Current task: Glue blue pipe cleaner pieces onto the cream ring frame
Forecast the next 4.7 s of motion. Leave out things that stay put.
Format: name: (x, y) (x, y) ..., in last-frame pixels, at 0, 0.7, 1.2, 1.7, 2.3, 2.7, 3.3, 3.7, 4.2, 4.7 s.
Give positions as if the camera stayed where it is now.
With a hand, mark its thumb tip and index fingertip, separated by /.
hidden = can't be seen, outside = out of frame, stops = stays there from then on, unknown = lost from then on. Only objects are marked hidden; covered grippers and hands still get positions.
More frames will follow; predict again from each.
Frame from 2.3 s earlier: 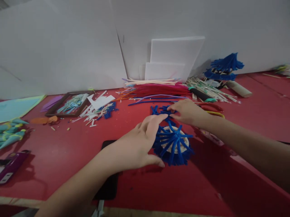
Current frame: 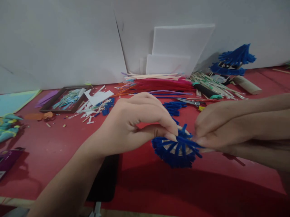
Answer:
cream ring frame with blue pipe cleaner roof: (176, 146) (176, 146) (189, 146) (187, 146) (187, 144) (185, 144) (186, 146) (182, 146) (179, 144) (172, 141)
short blue pipe cleaner piece: hidden hidden hidden hidden hidden hidden hidden hidden (182, 100) (196, 113)
left hand: (179, 130)/(175, 146) (177, 121)/(184, 96) (183, 138)/(180, 115) (189, 141)/(182, 118) (193, 140)/(189, 122) (189, 139)/(188, 121) (198, 143)/(190, 126) (171, 110)/(172, 106) (181, 161)/(171, 118) (163, 150)/(158, 115)

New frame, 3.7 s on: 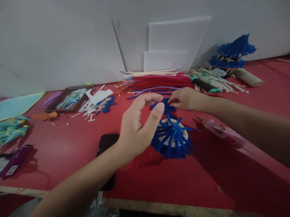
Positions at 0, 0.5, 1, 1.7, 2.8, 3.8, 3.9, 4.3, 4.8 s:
cream ring frame with blue pipe cleaner roof: (172, 137) (173, 137) (167, 135) (167, 138) (167, 138) (170, 136) stops
short blue pipe cleaner piece: hidden (176, 95) (187, 106) (200, 115) (188, 148) (177, 132) (176, 132) hidden hidden
left hand: (162, 104)/(163, 100) (176, 153)/(164, 112) (159, 144)/(152, 110) (183, 121)/(187, 128) (171, 131)/(173, 142) (166, 129)/(172, 116) (168, 130)/(173, 115) (171, 129)/(174, 108) (176, 128)/(173, 105)
right hand: (165, 105)/(163, 101) (175, 96)/(175, 99) (190, 107)/(183, 108) (186, 118)/(189, 121) (215, 148)/(184, 148) (194, 139)/(182, 144) (191, 140)/(182, 144) (188, 136)/(183, 139) (184, 137)/(182, 141)

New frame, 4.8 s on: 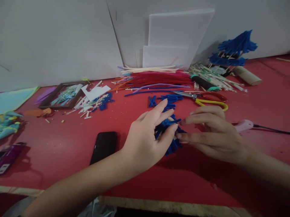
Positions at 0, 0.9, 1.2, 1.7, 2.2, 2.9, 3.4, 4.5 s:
cream ring frame with blue pipe cleaner roof: (169, 132) (170, 132) (170, 132) (170, 132) (169, 132) (169, 132) (164, 133) (162, 134)
left hand: (175, 126)/(173, 102) (175, 126)/(176, 105) (172, 126)/(174, 106) (171, 125)/(175, 108) (173, 127)/(174, 107) (178, 127)/(175, 102) (157, 141)/(149, 115) (165, 123)/(173, 118)
right hand: (183, 135)/(181, 139) (184, 136)/(184, 142) (185, 140)/(184, 147) (184, 137)/(180, 145) (183, 136)/(178, 141) (180, 146)/(180, 142) (188, 123)/(178, 129) (174, 134)/(172, 137)

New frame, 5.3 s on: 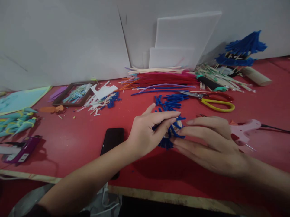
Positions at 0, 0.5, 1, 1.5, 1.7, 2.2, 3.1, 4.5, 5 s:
left hand: (172, 120)/(181, 117) (172, 120)/(182, 117) (177, 123)/(183, 114) (169, 114)/(174, 112) (159, 100)/(152, 117) (165, 119)/(160, 104) (170, 127)/(170, 105) (170, 127)/(170, 109) (171, 128)/(171, 110)
right hand: (179, 141)/(175, 143) (175, 140)/(172, 143) (174, 141)/(173, 143) (173, 140)/(172, 139) (172, 144)/(173, 141) (172, 118)/(165, 114) (174, 124)/(168, 118) (175, 139)/(175, 140) (174, 138)/(174, 138)

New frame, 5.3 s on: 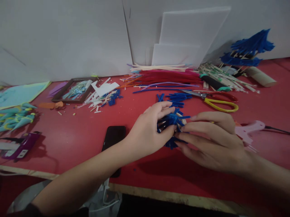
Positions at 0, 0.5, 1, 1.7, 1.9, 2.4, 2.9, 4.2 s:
pink hot glue gun: (242, 131) (242, 131) (242, 131) (262, 124) (261, 129) (231, 141) hidden (232, 142)
left hand: (174, 127)/(175, 108) (174, 127)/(175, 108) (183, 125)/(172, 105) (176, 116)/(174, 103) (158, 100)/(160, 105) (135, 100)/(139, 111) (141, 104)/(143, 116) (176, 151)/(169, 106)
right hand: (178, 140)/(178, 138) (176, 137)/(177, 137) (239, 118)/(235, 117) (244, 128)/(236, 114) (234, 134)/(224, 121) (216, 142)/(210, 132) unknown

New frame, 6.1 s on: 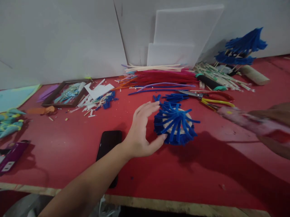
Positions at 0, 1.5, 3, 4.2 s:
cream ring frame with blue pipe cleaner roof: (175, 124) (170, 134) (170, 134) (172, 131)
pink hot glue gun: (256, 125) (231, 130) (231, 130) hidden
short blue pipe cleaner piece: hidden hidden (216, 98) (205, 107)
left hand: (165, 137)/(161, 109) (150, 139)/(159, 111) (197, 95)/(177, 108) (187, 163)/(159, 110)
right hand: (248, 133)/(240, 119) (172, 102)/(173, 100) (184, 113)/(201, 104) (204, 116)/(202, 113)

